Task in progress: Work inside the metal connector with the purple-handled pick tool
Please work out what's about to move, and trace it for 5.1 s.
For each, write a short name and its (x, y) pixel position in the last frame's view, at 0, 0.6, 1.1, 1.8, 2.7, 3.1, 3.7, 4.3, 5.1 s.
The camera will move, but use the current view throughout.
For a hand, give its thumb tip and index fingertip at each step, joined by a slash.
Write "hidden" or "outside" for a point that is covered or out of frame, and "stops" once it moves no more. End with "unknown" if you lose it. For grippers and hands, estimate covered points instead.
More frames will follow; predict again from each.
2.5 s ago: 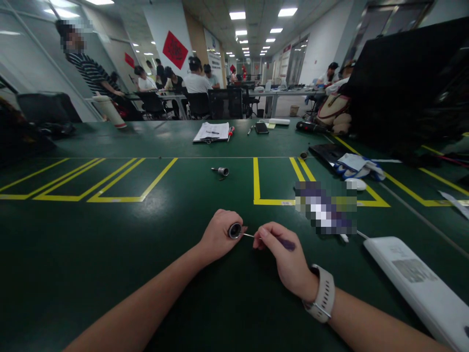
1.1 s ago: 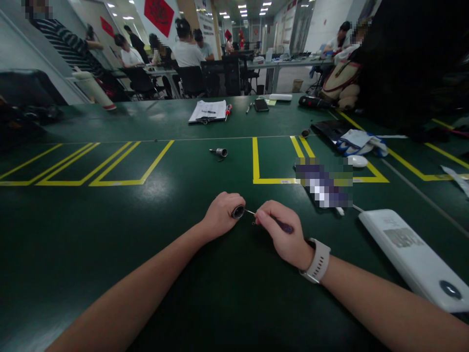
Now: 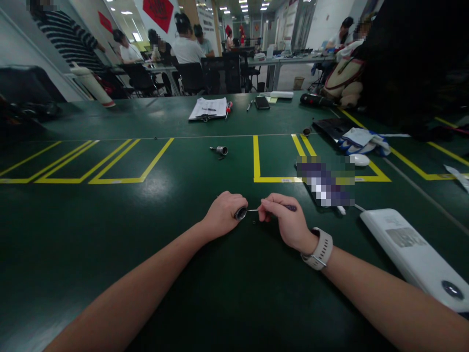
purple-handled pick tool: (273, 208) (270, 207) (272, 210) (271, 208) (268, 217) (269, 219) (268, 208) (270, 216) (268, 220)
right hand: (261, 202)/(262, 217) (264, 197)/(263, 208) (266, 200)/(268, 212) (265, 198)/(264, 211) (259, 208)/(258, 222) (258, 210)/(259, 224) (262, 198)/(260, 210) (257, 207)/(261, 225) (255, 213)/(261, 230)

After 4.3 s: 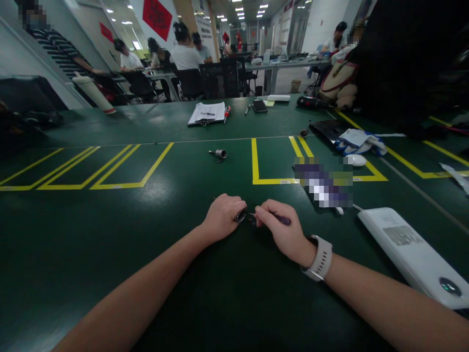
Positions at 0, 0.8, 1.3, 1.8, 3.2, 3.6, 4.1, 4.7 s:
cylindrical metal connector: (240, 216) (242, 217) (236, 213) (237, 214) (236, 211) (215, 190) (190, 231) (235, 250)
purple-handled pick tool: (269, 217) (266, 221) (267, 209) (270, 209) (270, 197) (239, 238) (274, 314) (304, 275)
left hand: (241, 212)/(241, 217) (242, 213)/(241, 217) (241, 213)/(241, 215) (242, 213)/(241, 215) (249, 212)/(242, 209) (233, 188)/(218, 189) (218, 229)/(209, 220) (238, 259)/(238, 233)
right hand: (256, 209)/(260, 226) (253, 215)/(259, 231) (260, 199)/(260, 211) (265, 198)/(267, 209) (265, 195)/(264, 199) (237, 250)/(227, 245) (277, 330)/(248, 317) (282, 258)/(292, 291)

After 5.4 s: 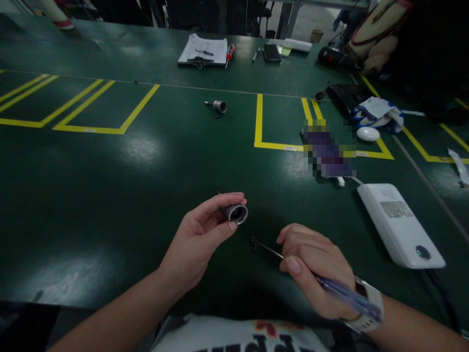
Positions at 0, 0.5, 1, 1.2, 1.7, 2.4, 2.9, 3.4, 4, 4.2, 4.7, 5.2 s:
cylindrical metal connector: (237, 213) (238, 215) (238, 216) (238, 216) (236, 215) (245, 227) (247, 230) (237, 217) (238, 215) (236, 215) (238, 216) (247, 223)
purple-handled pick tool: (311, 277) (305, 241) (298, 258) (290, 289) (287, 288) (281, 285) (285, 292) (313, 244) (294, 254) (284, 240) (304, 230) (304, 263)
left hand: (240, 223)/(242, 200) (241, 224)/(243, 202) (242, 226)/(244, 204) (242, 225)/(243, 204) (242, 225)/(242, 204) (250, 233)/(255, 221) (251, 231)/(257, 224) (246, 223)/(244, 206) (247, 225)/(241, 202) (244, 222)/(237, 201) (245, 224)/(240, 203) (254, 232)/(255, 212)
right hand: (286, 259)/(282, 281) (290, 223)/(284, 254) (278, 244)/(280, 272) (270, 280)/(269, 290) (266, 287)/(261, 284) (265, 279)/(256, 279) (266, 283)/(257, 284) (286, 234)/(281, 253) (265, 241)/(270, 263) (259, 233)/(261, 252) (287, 218)/(277, 233) (277, 247)/(262, 247)

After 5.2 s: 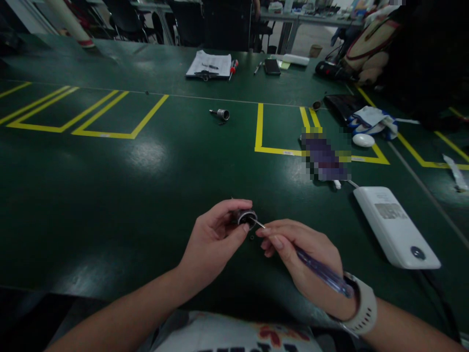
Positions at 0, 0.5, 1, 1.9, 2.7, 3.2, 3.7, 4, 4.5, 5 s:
cylindrical metal connector: (246, 218) (246, 225) (248, 226) (236, 213) (232, 211) (245, 213) (255, 222) (254, 225) (249, 229) (249, 228)
purple-handled pick tool: (297, 253) (294, 271) (296, 277) (291, 234) (286, 227) (300, 223) (308, 238) (307, 255) (304, 276) (293, 267)
left hand: (252, 227)/(254, 208) (249, 223)/(256, 217) (250, 226)/(259, 219) (246, 214)/(239, 200) (241, 213)/(233, 198) (250, 223)/(246, 199) (259, 230)/(255, 211) (256, 226)/(257, 217) (251, 224)/(256, 220) (252, 225)/(255, 218)
right hand: (273, 239)/(259, 239) (266, 250)/(254, 249) (268, 253)/(256, 253) (264, 224)/(264, 244) (268, 217)/(261, 228) (290, 210)/(279, 223) (285, 225)/(273, 232) (278, 237)/(265, 244) (273, 255)/(259, 259) (266, 252)/(252, 252)

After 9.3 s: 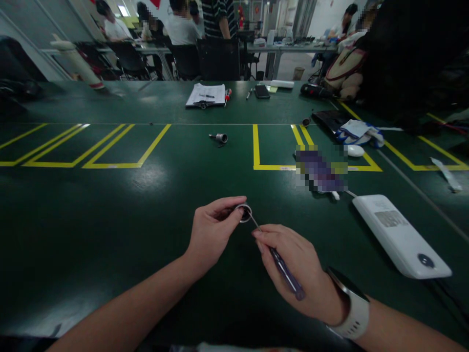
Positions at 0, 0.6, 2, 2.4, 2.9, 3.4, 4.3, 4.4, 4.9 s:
cylindrical metal connector: (243, 212) (244, 213) (223, 190) (223, 179) (231, 187) (231, 190) stops
purple-handled pick tool: (274, 253) (272, 254) (266, 213) (262, 189) (262, 195) (266, 189) (268, 195) (266, 198) (264, 191)
left hand: (246, 210)/(248, 199) (246, 211)/(249, 200) (231, 196)/(224, 185) (234, 185)/(229, 180) (240, 185)/(234, 188) (241, 189)/(237, 191) stops
right hand: (264, 251)/(250, 241) (263, 253)/(249, 242) (255, 211)/(247, 215) (257, 186)/(248, 189) (253, 194)/(247, 195) (261, 186)/(255, 191) (260, 190)/(253, 196) (258, 193)/(250, 199) (262, 188)/(255, 194)

